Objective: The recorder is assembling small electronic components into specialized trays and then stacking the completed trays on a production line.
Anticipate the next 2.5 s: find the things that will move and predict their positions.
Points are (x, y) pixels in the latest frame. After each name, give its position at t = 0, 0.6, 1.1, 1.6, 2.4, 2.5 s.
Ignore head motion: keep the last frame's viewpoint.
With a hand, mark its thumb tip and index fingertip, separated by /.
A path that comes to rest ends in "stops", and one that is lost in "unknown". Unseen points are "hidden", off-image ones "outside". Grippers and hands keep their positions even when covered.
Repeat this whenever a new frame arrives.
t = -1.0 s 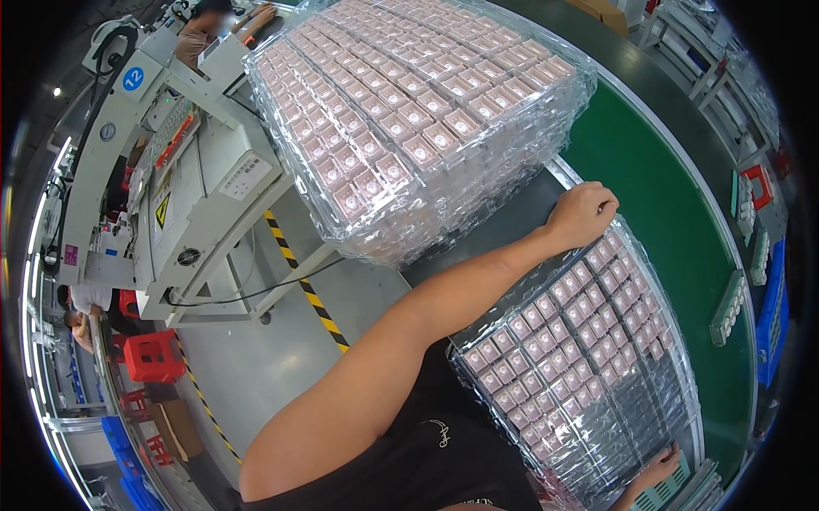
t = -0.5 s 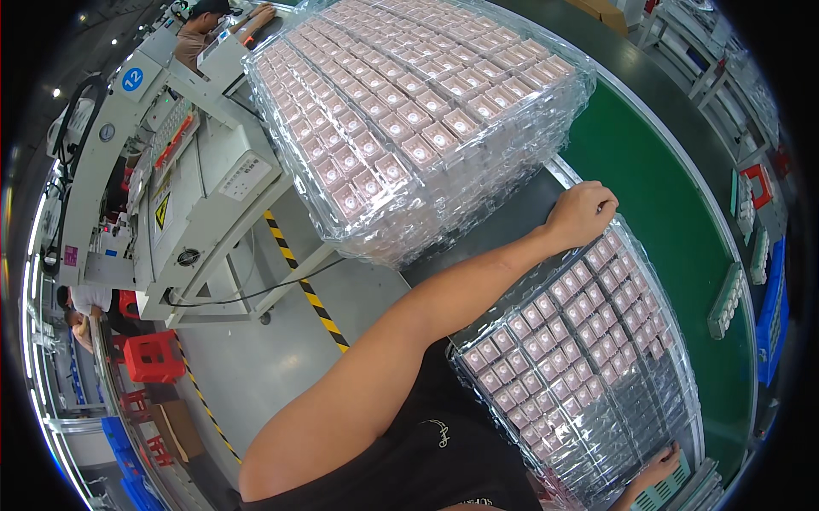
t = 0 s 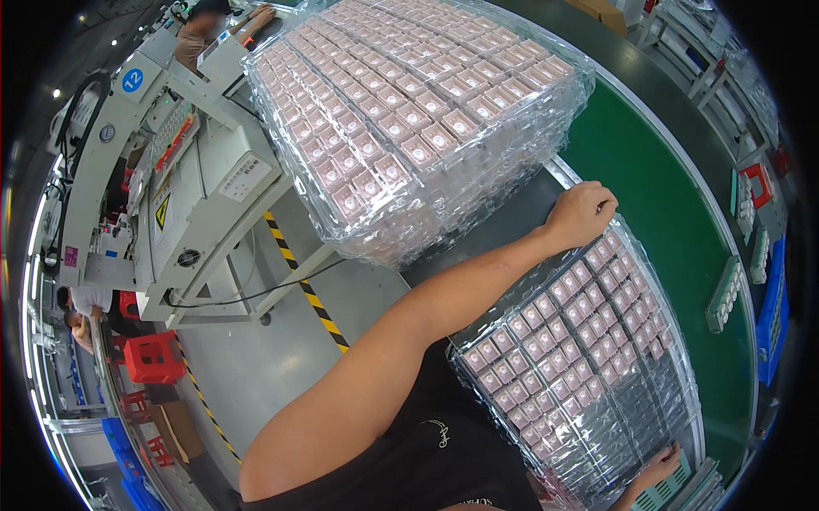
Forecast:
left hand: (609, 204)/(610, 208) (613, 197)/(629, 194) outside (521, 306)/(537, 300) (498, 310)/(495, 299) (499, 309)/(497, 300)
right hand: (670, 450)/(677, 445) (669, 440)/(676, 433) (671, 436)/(676, 429) (670, 446)/(671, 443) (674, 442)/(683, 428) (676, 442)/(684, 429)

